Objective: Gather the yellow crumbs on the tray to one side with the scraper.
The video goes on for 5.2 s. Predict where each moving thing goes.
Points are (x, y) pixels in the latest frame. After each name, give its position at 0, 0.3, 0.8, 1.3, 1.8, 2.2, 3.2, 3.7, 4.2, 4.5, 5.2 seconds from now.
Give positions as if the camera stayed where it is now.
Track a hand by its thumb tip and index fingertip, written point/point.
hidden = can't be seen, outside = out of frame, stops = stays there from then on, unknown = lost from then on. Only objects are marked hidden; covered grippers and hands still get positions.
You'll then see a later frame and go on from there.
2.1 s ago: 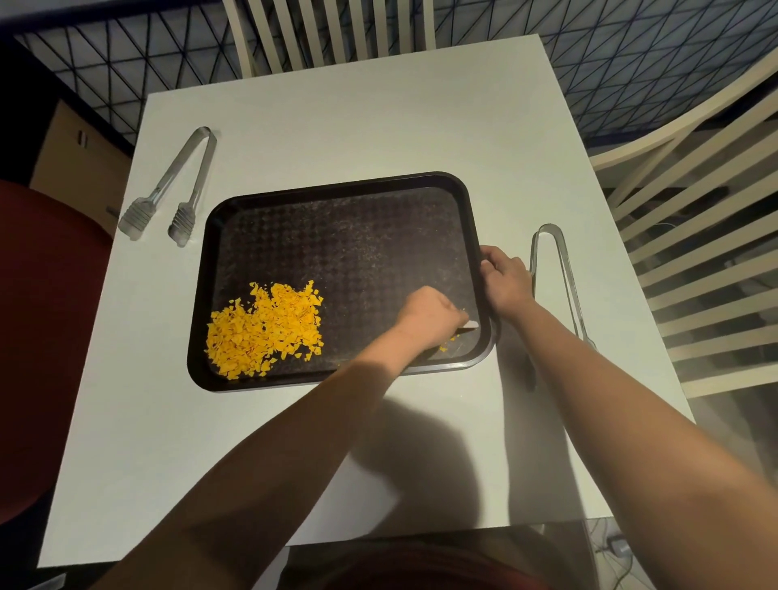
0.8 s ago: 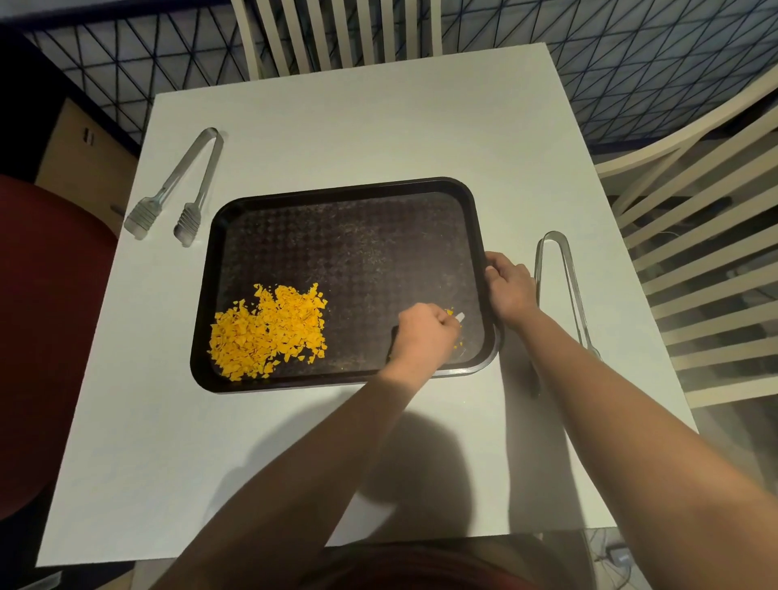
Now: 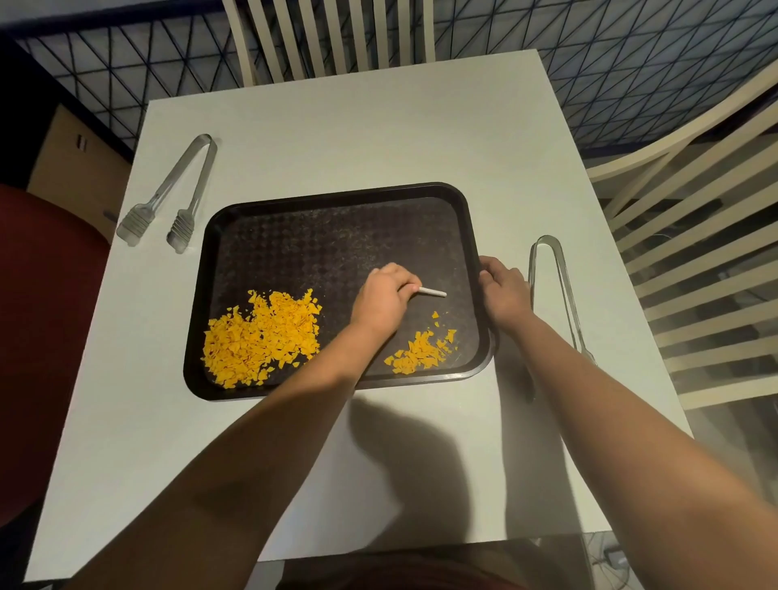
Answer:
small white scraper: (430, 292) (437, 322) (440, 308) (442, 307) (415, 348) (447, 330) (394, 345) (426, 366) (369, 364) (422, 359) (365, 311)
left hand: (414, 284)/(418, 288) (420, 312)/(424, 312) (423, 298)/(428, 299) (428, 299)/(436, 299) (401, 326)/(411, 330) (429, 317)/(441, 318) (377, 328)/(392, 331) (399, 359)/(410, 370) (347, 354)/(354, 365) (407, 366)/(409, 368) (343, 316)/(349, 316)

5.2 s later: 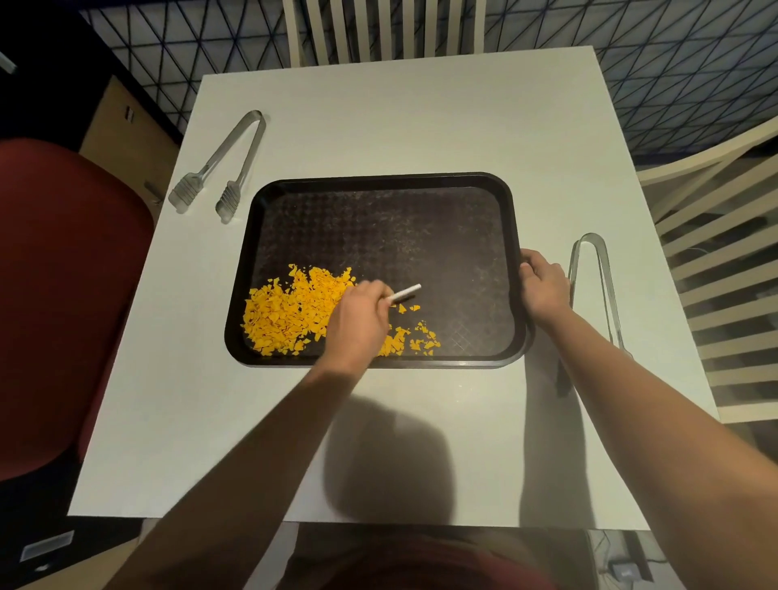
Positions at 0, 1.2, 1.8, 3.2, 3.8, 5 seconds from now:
small white scraper: (405, 292) (436, 336) (461, 326) (348, 351) hidden (336, 255)
pile of yellow crumbs: (294, 311) (294, 311) (294, 311) (313, 302) (316, 304) (327, 317)
left hand: (384, 294)/(388, 295) (419, 315)/(437, 321) (434, 314)/(452, 319) (338, 345)/(334, 351) (322, 342)/(315, 352) (315, 254)/(323, 245)

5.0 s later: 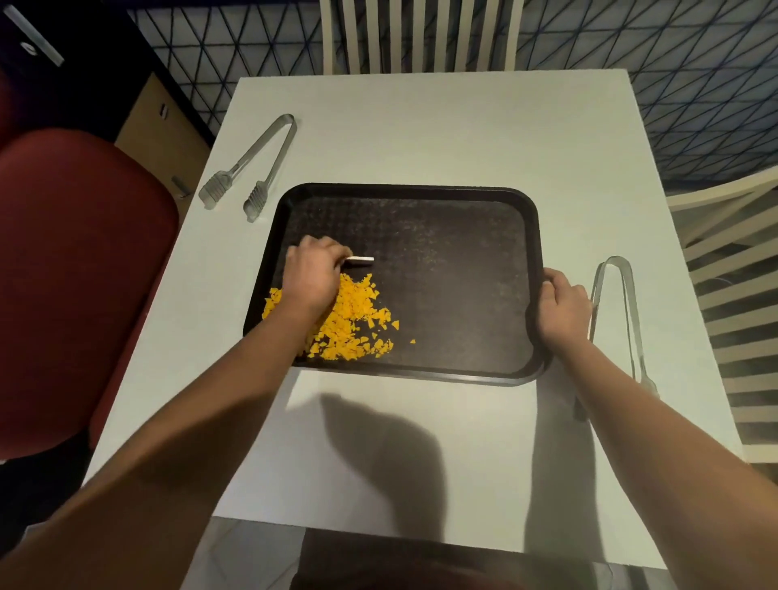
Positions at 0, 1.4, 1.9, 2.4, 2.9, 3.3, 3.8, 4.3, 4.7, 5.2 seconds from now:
small white scraper: (359, 259) (390, 298) (366, 320) (430, 336) (357, 346) (384, 293) (397, 316) (335, 260) (333, 278) (349, 266)
pile of yellow crumbs: (344, 320) (338, 330) (327, 332) (339, 322) (318, 337) (323, 329) (327, 334) (322, 317) stops
left hand: (339, 256)/(347, 248) (373, 278)/(398, 281) (356, 297)/(379, 307) (415, 311)/(440, 322) (344, 322)/(364, 332) (360, 272)/(381, 276) (383, 288)/(405, 299) (315, 250)/(331, 249) (308, 267)/(327, 270) (323, 249)/(345, 250)
right hand: (551, 280)/(544, 269) (506, 368)/(557, 366) (510, 371)/(560, 366) stops

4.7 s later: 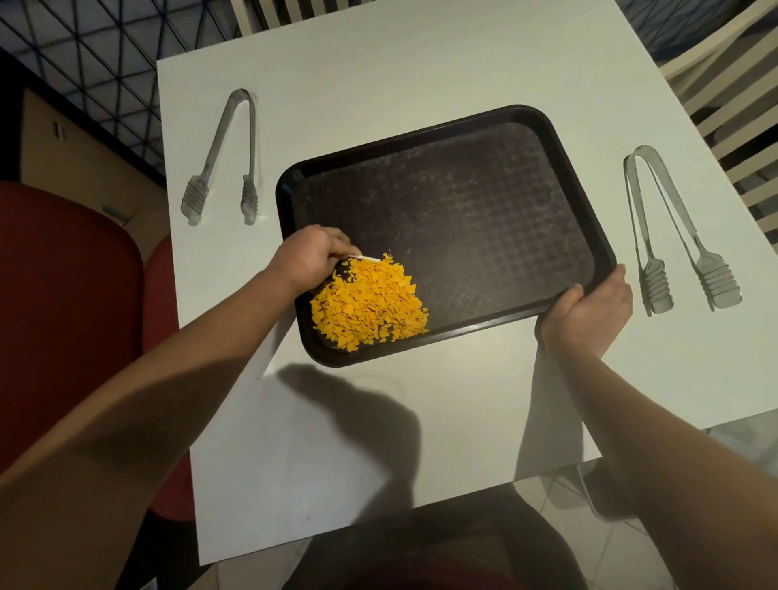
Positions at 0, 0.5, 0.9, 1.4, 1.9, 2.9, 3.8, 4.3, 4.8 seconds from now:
small white scraper: (366, 258) (382, 240) (384, 265) (398, 232) (403, 271) (447, 299) (377, 275) (380, 296) (443, 283)
pile of yellow crumbs: (368, 304) (370, 306) (370, 308) (371, 309) (372, 310) (372, 304) (372, 304) (372, 304) (343, 315)
left hand: (336, 255)/(355, 252) (351, 231)/(371, 224) (357, 252)/(378, 252) (372, 225)/(390, 222) (379, 258)/(398, 260) (433, 310)/(439, 293) (368, 297)/(369, 281) (374, 316)/(371, 304) (433, 313)/(442, 288)
right hand: (585, 288)/(631, 267) (583, 288)/(629, 267) (583, 288)/(629, 267) (583, 289)/(629, 267) (583, 289)/(629, 268) (584, 288)/(628, 268) (585, 278)/(608, 250) (601, 252)/(607, 235) (604, 241)/(587, 234)

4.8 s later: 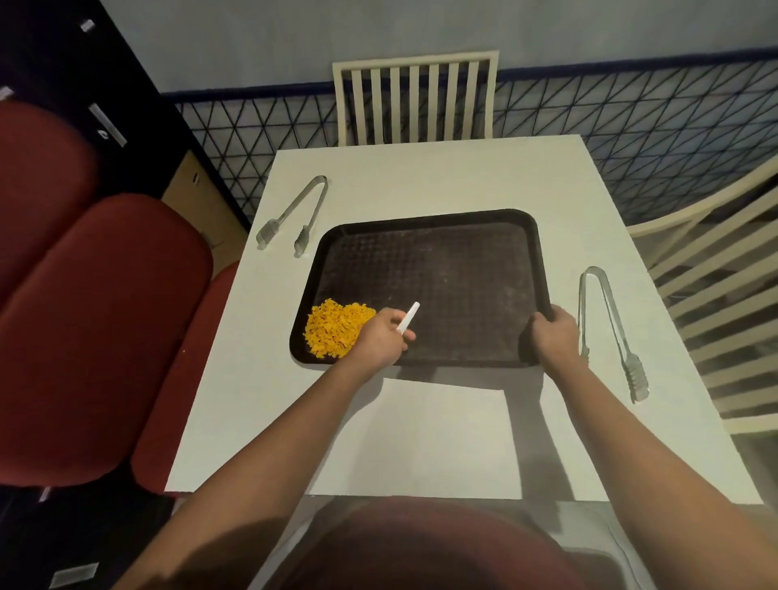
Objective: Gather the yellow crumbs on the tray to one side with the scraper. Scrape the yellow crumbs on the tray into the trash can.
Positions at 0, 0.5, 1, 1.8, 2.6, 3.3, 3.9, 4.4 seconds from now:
dark brown tray: (425, 288) (422, 303) (510, 358) outside outside outside outside outside
small white scraper: (408, 316) (376, 338) (401, 400) (553, 499) outside outside outside outside
pile of yellow crumbs: (337, 328) (325, 310) (395, 288) (656, 463) outside outside outside outside
left hand: (396, 334)/(408, 321) (385, 348)/(381, 353) (442, 403)/(428, 420) (581, 539)/(575, 554) outside outside outside outside
right hand: (539, 321)/(530, 315) (534, 386)/(530, 367) (602, 540)/(621, 515) outside outside outside outside outside

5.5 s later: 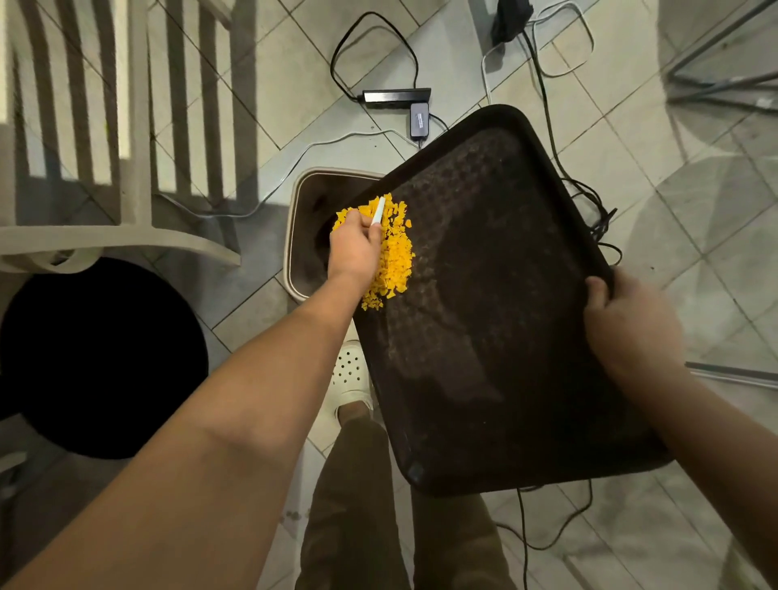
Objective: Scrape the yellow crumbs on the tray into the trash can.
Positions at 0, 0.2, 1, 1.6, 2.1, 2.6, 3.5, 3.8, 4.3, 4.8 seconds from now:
small white scraper: (378, 210) (351, 236) (352, 227) (365, 241) (351, 251) (362, 242) (341, 231) (389, 205) (367, 215) (348, 245)
left hand: (374, 223)/(371, 228) (349, 240)/(343, 243) (347, 235)/(344, 239) (355, 253)/(354, 257) (344, 262)/(343, 267) (353, 252)/(351, 256) (338, 235)/(334, 237) (380, 216)/(379, 221) (363, 227)/(359, 230) (343, 257)/(339, 259)

